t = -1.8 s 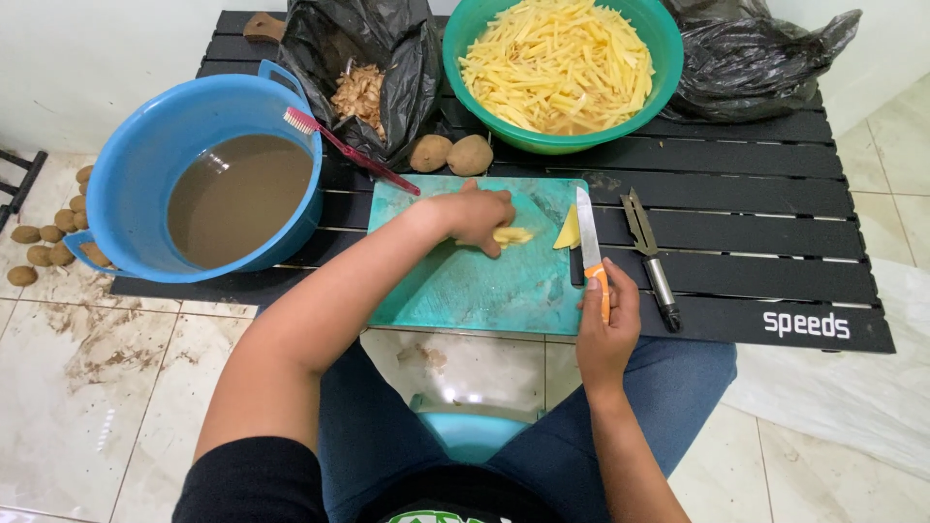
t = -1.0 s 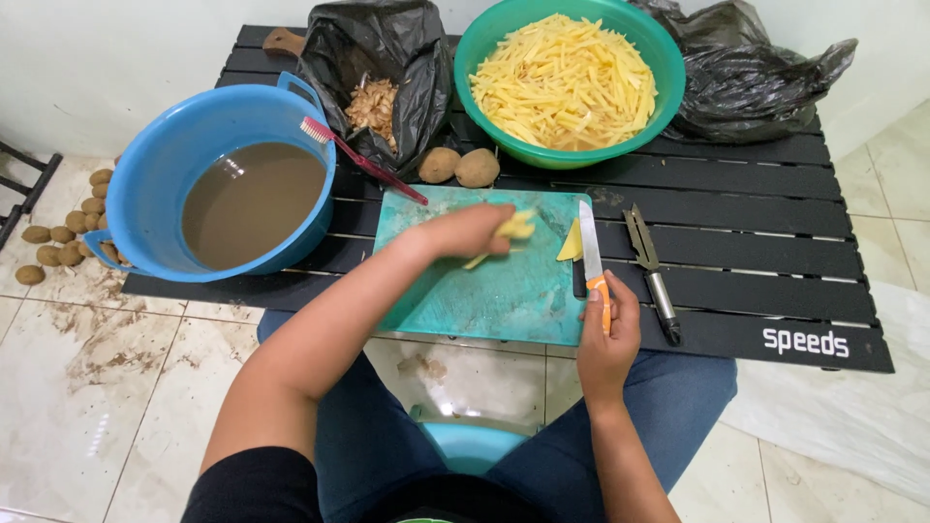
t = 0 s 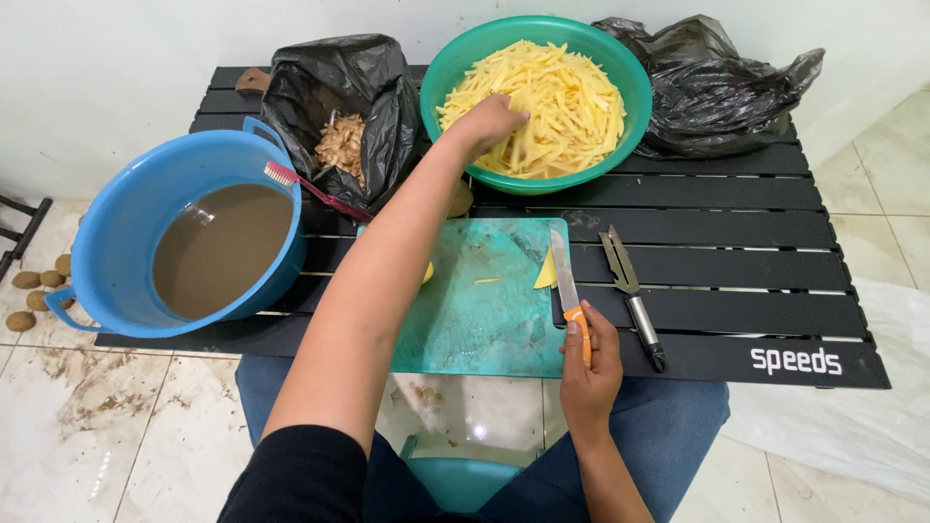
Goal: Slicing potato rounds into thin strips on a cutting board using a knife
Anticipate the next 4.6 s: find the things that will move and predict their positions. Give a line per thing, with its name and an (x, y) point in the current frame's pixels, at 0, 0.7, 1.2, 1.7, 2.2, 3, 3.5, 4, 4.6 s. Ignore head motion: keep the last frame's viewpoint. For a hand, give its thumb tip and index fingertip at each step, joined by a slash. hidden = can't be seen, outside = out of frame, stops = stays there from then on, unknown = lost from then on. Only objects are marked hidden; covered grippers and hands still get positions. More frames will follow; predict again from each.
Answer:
left hand: (526, 113)/(515, 119) (547, 170)/(551, 94) (517, 145)/(550, 91) (525, 163)/(562, 151) (541, 161)/(540, 124) (535, 130)/(533, 105) (491, 290)/(495, 273) (502, 276)/(493, 263) (485, 267)/(481, 260)

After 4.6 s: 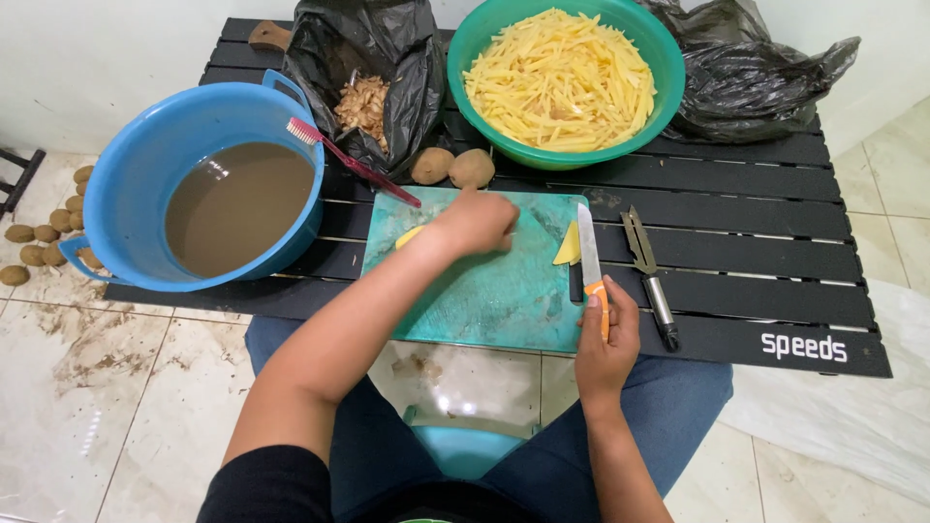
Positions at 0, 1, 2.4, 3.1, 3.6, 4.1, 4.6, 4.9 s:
orange-handled knife: (591, 272) (593, 273) (611, 272) (593, 273) (535, 259) (518, 256) (529, 284) (550, 320)
wedge-shaped potato slice: (567, 248) (567, 248) (566, 237) (491, 263) (507, 263) stops
left hand: (504, 240)/(500, 233) (526, 200)/(517, 196) (558, 243)/(560, 216) (476, 287)/(485, 256) (515, 286)/(503, 264) stops
right hand: (600, 301)/(606, 280) (602, 302)/(606, 280) (613, 305)/(622, 286) (599, 300)/(604, 280) (542, 275)/(540, 255) (530, 273)/(523, 260) (539, 300)/(534, 279) (563, 341)/(558, 321)

